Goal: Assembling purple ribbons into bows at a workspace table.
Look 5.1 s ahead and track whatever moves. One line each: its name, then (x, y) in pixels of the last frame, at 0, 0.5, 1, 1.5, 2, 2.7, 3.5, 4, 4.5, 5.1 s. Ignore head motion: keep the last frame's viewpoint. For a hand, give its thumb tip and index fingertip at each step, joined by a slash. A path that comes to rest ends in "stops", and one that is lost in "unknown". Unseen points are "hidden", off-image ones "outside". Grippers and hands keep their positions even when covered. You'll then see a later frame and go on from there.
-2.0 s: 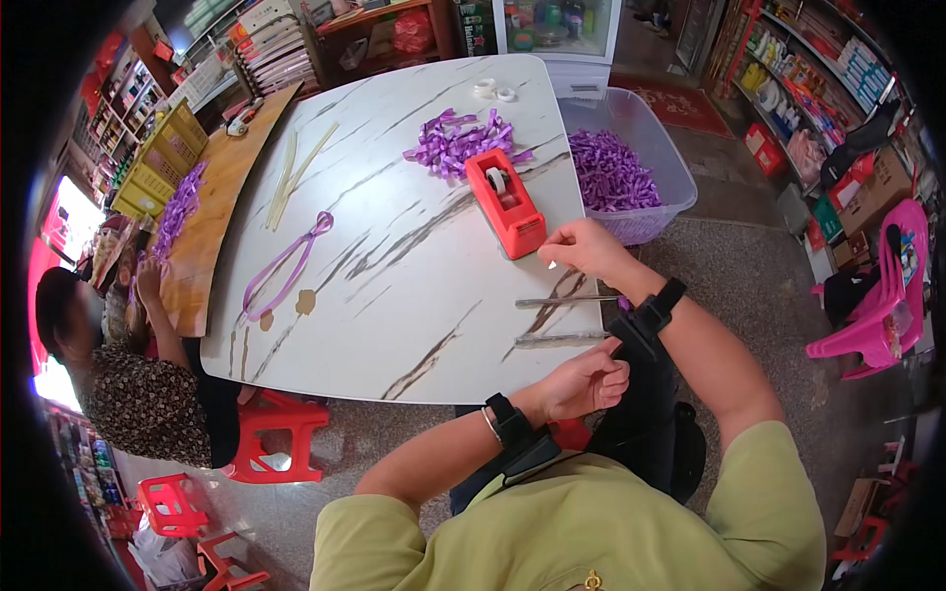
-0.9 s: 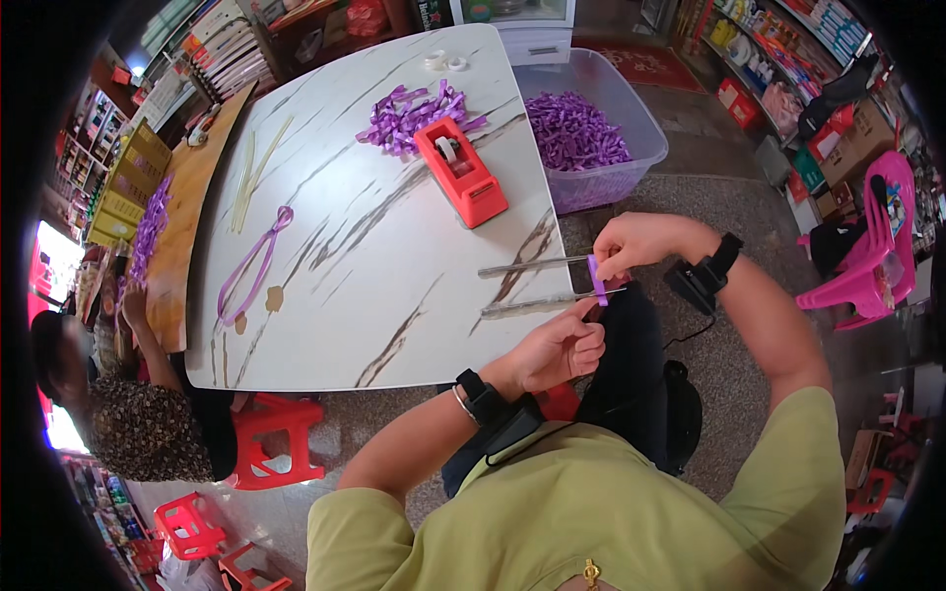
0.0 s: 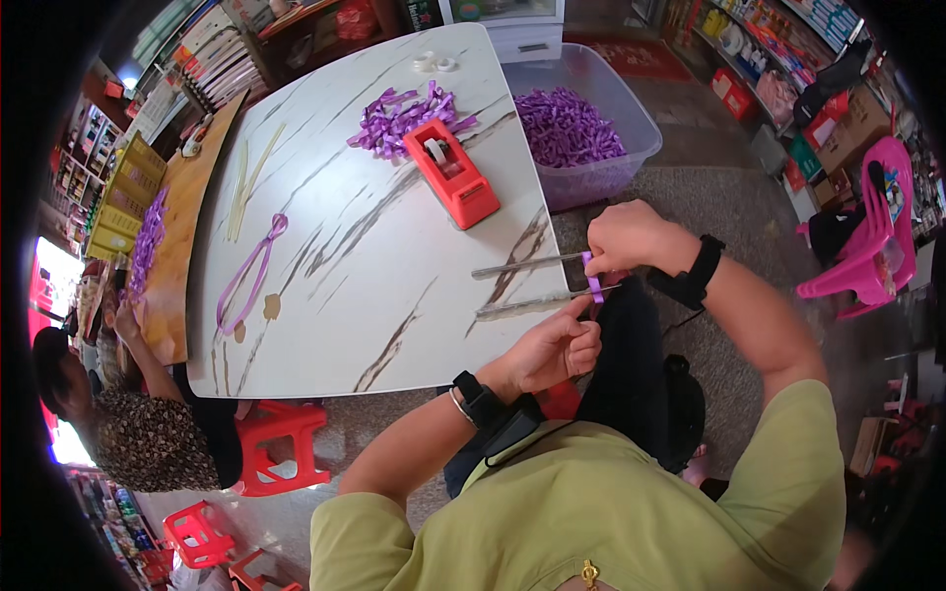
right hand: (597, 272)/(616, 256) (615, 273)/(607, 282) (568, 269)/(553, 280) (579, 270)/(575, 279) (597, 264)/(596, 276) (605, 260)/(605, 267) (604, 268)/(598, 276) (577, 279)/(570, 289) (569, 277)/(563, 289) (602, 257)/(604, 275)

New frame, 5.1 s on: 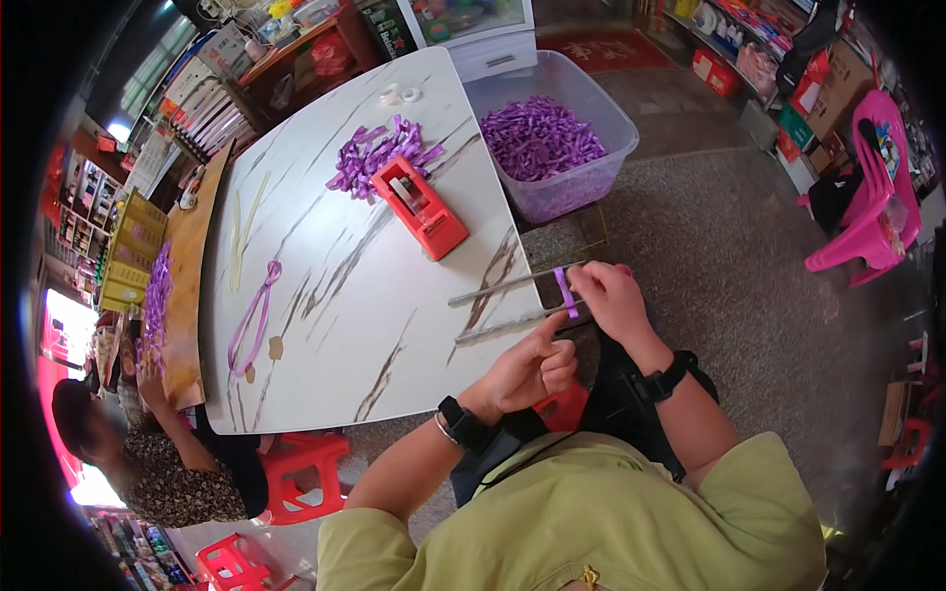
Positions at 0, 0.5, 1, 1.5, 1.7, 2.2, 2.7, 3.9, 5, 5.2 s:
left hand: (557, 350)/(576, 309) (558, 349)/(577, 309) (559, 352)/(577, 310) (556, 353)/(576, 311) (567, 355)/(594, 331) (452, 289)/(472, 290) (416, 285)/(437, 282) stops
right hand: (575, 270)/(583, 286) (567, 280)/(581, 287) (572, 278)/(573, 288) (566, 283)/(554, 299) (592, 274)/(579, 283) unknown

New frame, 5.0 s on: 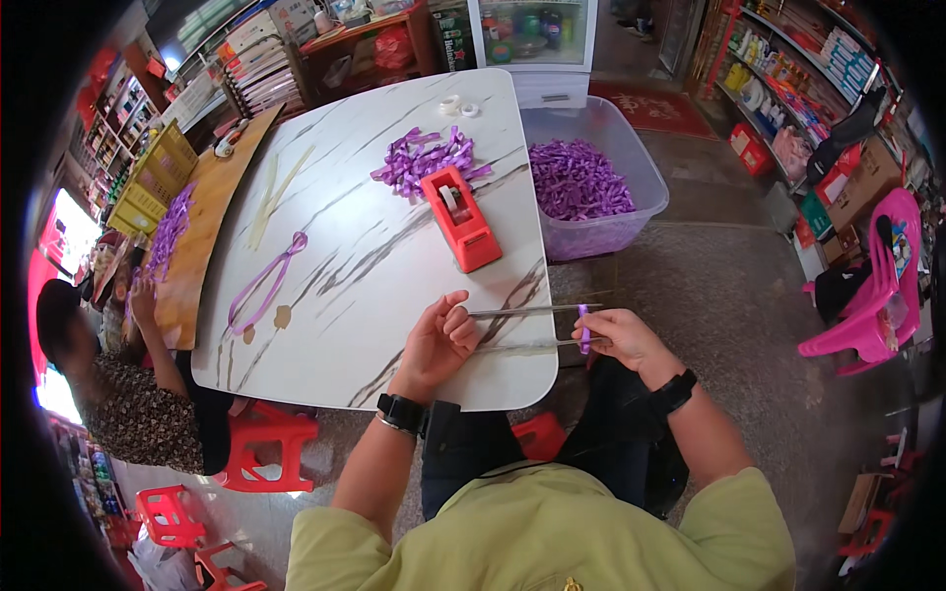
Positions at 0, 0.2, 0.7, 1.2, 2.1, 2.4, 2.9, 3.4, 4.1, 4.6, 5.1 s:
purple ribbon: (584, 329) (585, 328) (723, 288) hidden hidden hidden hidden hidden hidden hidden hidden
purple ribbon: (266, 284) (266, 284) (266, 284) (267, 272) (505, 357) (565, 377) (605, 402) (608, 415) (610, 402) stops
left hand: (444, 297)/(464, 294) (446, 296)/(466, 294) (438, 300)/(457, 302) (280, 247)/(277, 234) (476, 355)/(489, 349) (521, 394)/(548, 358) (522, 418)/(546, 382) (602, 386)/(623, 416) (595, 404)/(596, 412) (597, 397)/(598, 405) (602, 395)/(597, 392)
right hand: (586, 316)/(576, 325) (586, 316)/(578, 324) (726, 285)/(721, 282) (506, 114)/(507, 102) (533, 347)/(519, 345) (616, 363)/(608, 379) (682, 388)/(681, 404) (642, 410)/(635, 407) (635, 402)/(637, 391) (625, 383)/(622, 396) (631, 384)/(624, 398)

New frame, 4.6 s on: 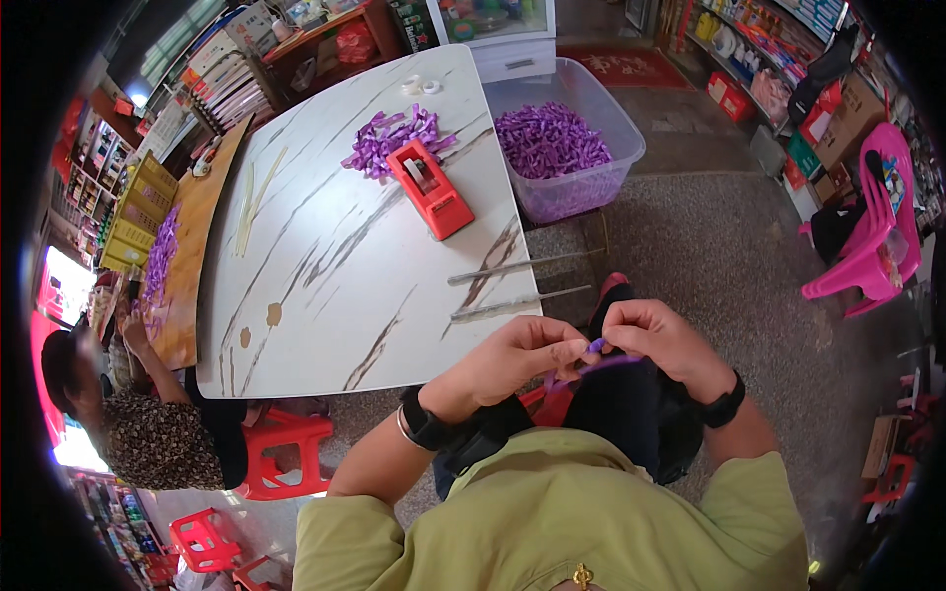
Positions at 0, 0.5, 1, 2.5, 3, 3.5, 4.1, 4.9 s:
purple ribbon: (597, 352) (604, 354) (622, 298) (593, 307) (616, 318) (620, 322) (598, 353) (620, 294)
left hand: (581, 347)/(584, 356) (587, 345)/(582, 343) (595, 268)/(601, 284) (566, 188)/(581, 210) (552, 277)/(554, 303) (529, 339)/(528, 348) (581, 358)/(578, 362) (552, 255)/(556, 248)
right hand: (610, 330)/(609, 344) (617, 331)/(612, 347) (652, 285)/(646, 301) (609, 404)/(605, 397) (658, 367)/(658, 362) (678, 326)/(688, 295) (611, 352)/(604, 344) (632, 271)/(625, 280)

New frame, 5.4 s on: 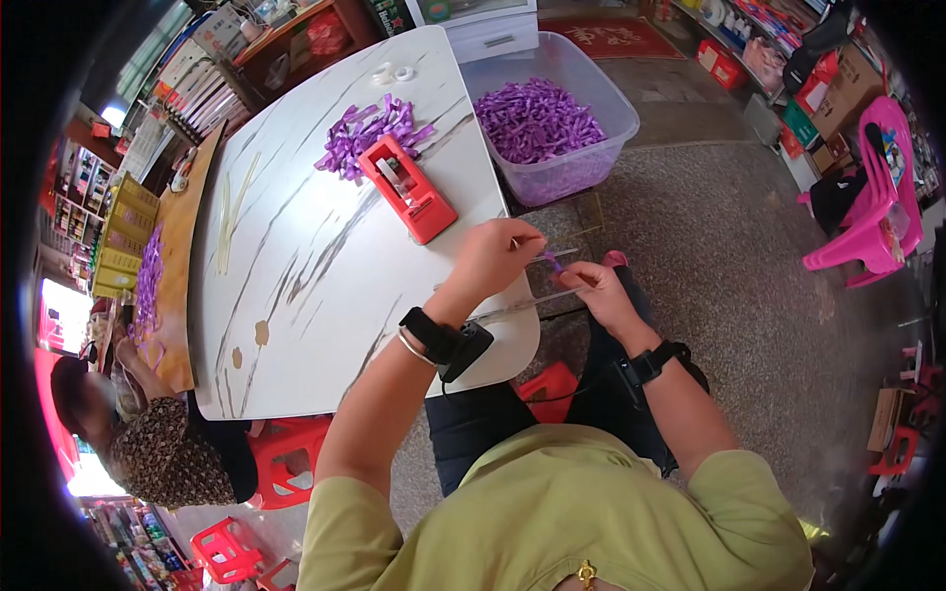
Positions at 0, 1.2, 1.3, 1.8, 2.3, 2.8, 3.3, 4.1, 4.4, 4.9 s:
purple ribbon: (553, 264) (577, 344) (577, 354) (583, 363) (589, 376) (590, 372) (598, 257) (551, 276) (555, 285) (569, 319)
right hand: (563, 275)/(555, 276) (602, 447)/(603, 444) (604, 460)/(607, 453) (610, 477)/(615, 470) (618, 494)/(615, 488) (619, 487)/(616, 490) (664, 222)/(640, 217) (522, 199)/(517, 208) (561, 306)/(554, 312) (595, 384)/(585, 396)

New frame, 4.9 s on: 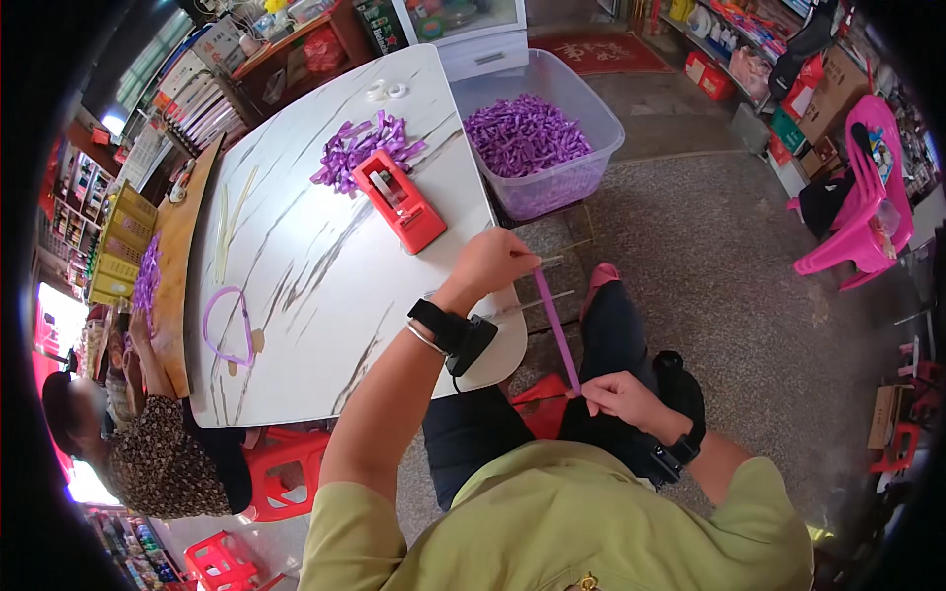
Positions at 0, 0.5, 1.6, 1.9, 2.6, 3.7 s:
purple ribbon: (557, 325) (545, 286) (540, 289) (542, 286) (541, 281) (550, 297)
left hand: (534, 263)/(527, 261) (534, 264)/(528, 263) (534, 265)/(527, 261) (535, 263)/(527, 262) (537, 320)/(546, 334) (539, 326)/(543, 315)
right hand: (585, 389)/(575, 401) (580, 293)/(557, 297) (548, 301)/(538, 306) (548, 306)/(542, 310) (548, 306)/(546, 311) (412, 190)/(428, 190)

